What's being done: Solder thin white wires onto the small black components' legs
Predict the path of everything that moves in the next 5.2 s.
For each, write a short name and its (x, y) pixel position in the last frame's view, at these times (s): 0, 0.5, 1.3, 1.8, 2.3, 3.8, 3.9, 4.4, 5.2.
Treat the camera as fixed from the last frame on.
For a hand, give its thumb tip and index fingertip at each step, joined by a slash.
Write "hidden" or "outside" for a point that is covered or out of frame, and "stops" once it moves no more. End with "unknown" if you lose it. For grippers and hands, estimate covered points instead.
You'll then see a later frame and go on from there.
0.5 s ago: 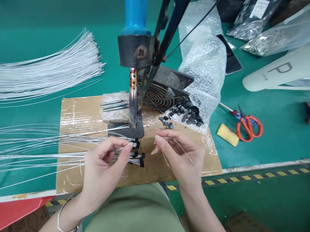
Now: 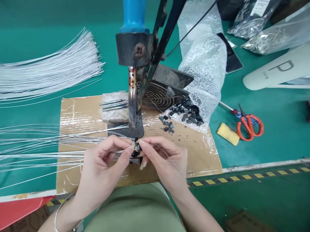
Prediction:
small bunch of white wires: (65, 154) (66, 152) (65, 141) (65, 140) (65, 138) (61, 140) (61, 140) (61, 139) (60, 137)
thin solder wire: (168, 155) (167, 155) (166, 155) (161, 152) (160, 150) (160, 154) stops
small black component: (138, 144) (137, 144) (133, 135) (131, 131) stops
left hand: (132, 148)/(135, 152) (134, 147)/(136, 153) (131, 137)/(132, 141) (128, 133)/(129, 137) stops
right hand: (140, 143)/(140, 143) (140, 143)/(138, 144) (157, 140)/(156, 152) (145, 139)/(150, 147) (144, 138)/(150, 146) (143, 139)/(148, 147) (143, 139)/(148, 148) (142, 139)/(147, 149) (141, 139)/(145, 148)

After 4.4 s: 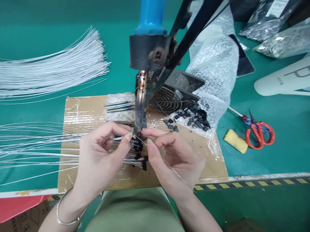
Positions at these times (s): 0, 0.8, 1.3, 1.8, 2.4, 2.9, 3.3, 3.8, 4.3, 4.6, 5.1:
thin solder wire: (166, 162) (165, 162) (164, 162) (163, 164) (163, 166) (162, 167) (162, 167) (162, 168) (162, 168) (162, 168) (166, 163)
right hand: (147, 143)/(152, 154) (146, 143)/(150, 153) (146, 144)/(149, 151) (145, 145)/(146, 150) (144, 146)/(146, 151) (144, 145)/(144, 151) (144, 145)/(144, 150) (144, 145)/(143, 150) (143, 145)/(142, 149) (142, 145)/(142, 149) (144, 142)/(145, 147)

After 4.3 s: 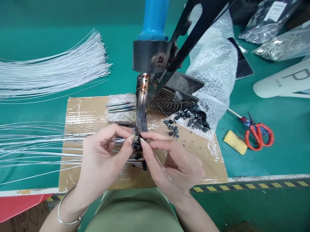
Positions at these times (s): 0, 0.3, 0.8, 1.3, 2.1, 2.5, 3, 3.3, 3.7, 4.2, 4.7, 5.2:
small bunch of white wires: (65, 137) (66, 137) (66, 139) (67, 138) (66, 139) (67, 146) hidden hidden hidden hidden hidden hidden
small bunch of white wires: hidden hidden hidden hidden hidden hidden hidden hidden (16, 95) (19, 139) (58, 162) (59, 163)
thin solder wire: (162, 168) (162, 167) (166, 162) (166, 160) (166, 161) (178, 167) hidden hidden hidden hidden (172, 216) (173, 190)
small black component: (137, 137) (136, 137) (136, 135) (136, 133) (135, 133) (140, 143) hidden hidden hidden hidden hidden hidden
left hand: (133, 137)/(135, 142) (133, 139)/(134, 143) (133, 136)/(132, 139) (133, 135)/(134, 137) (133, 135)/(133, 137) (133, 145)/(136, 148) (91, 119)/(92, 114) (88, 91)/(89, 87) (88, 88)/(89, 87) (106, 158)/(102, 166) (125, 161)/(123, 168) (129, 169)/(126, 175)
right hand: (144, 145)/(143, 148) (143, 145)/(142, 148) (145, 142)/(146, 146) (144, 141)/(146, 145) (144, 141)/(146, 146) (209, 131)/(189, 134) (229, 134)/(191, 132) (220, 133)/(190, 133) (212, 132)/(186, 135) (189, 162)/(175, 148) (149, 184)/(145, 160) (145, 168)/(147, 180)

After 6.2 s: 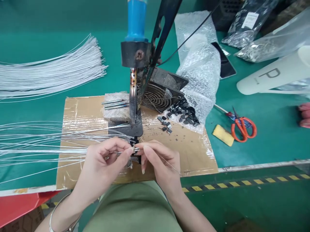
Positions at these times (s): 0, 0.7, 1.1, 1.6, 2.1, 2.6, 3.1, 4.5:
thin solder wire: (164, 159) (163, 155) (162, 153) (162, 157) (163, 155) (164, 155) (165, 153) (192, 149)
left hand: (133, 148)/(133, 155) (132, 149)/(133, 156) (131, 149)/(132, 157) (130, 148)/(132, 153) (131, 145)/(131, 151) (131, 147)/(132, 153) (131, 148)/(132, 154) (129, 144)/(129, 147)
right hand: (145, 148)/(137, 148) (140, 150)/(137, 150) (141, 148)/(137, 151) (141, 146)/(137, 148) (143, 146)/(138, 146) (141, 147)/(138, 147) (141, 148)/(140, 151) (170, 134)/(172, 135)

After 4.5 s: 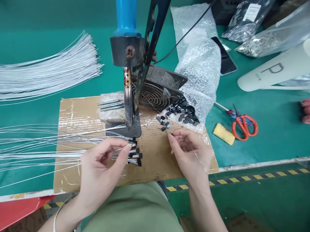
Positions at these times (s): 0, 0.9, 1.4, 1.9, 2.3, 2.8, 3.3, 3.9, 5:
thin solder wire: (192, 150) (168, 157) (168, 155) (167, 154) (167, 154) (161, 158) (159, 152) (158, 149) (157, 150)
small black component: (170, 134) (136, 144) (136, 143) (136, 143) (135, 140) (133, 136) (130, 129) (127, 127) (126, 127)
left hand: (126, 147)/(127, 149) (130, 148)/(132, 152) (131, 147)/(132, 151) (132, 145)/(133, 150) (133, 142)/(132, 147) (130, 138)/(129, 142) (128, 134)/(125, 136) (126, 132)/(124, 133) (125, 132)/(123, 133)
right hand: (169, 134)/(171, 135) (139, 145)/(138, 144) (138, 145)/(138, 144) (139, 144)/(139, 142) (162, 140)/(144, 132) (152, 145)/(153, 155) (143, 140)/(148, 148) (141, 139)/(147, 145) (140, 138)/(145, 145)

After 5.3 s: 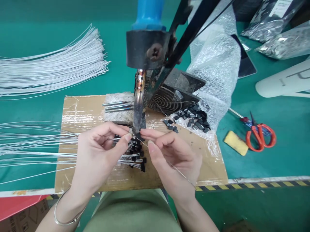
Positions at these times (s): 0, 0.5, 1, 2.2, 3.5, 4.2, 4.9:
thin solder wire: (166, 161) (165, 162) (165, 162) (165, 166) (164, 168) (161, 171) (161, 171)
right hand: (148, 145)/(154, 154) (145, 146)/(153, 154) (145, 146)/(151, 155) (145, 146)/(148, 155) (144, 146)/(145, 154) stops

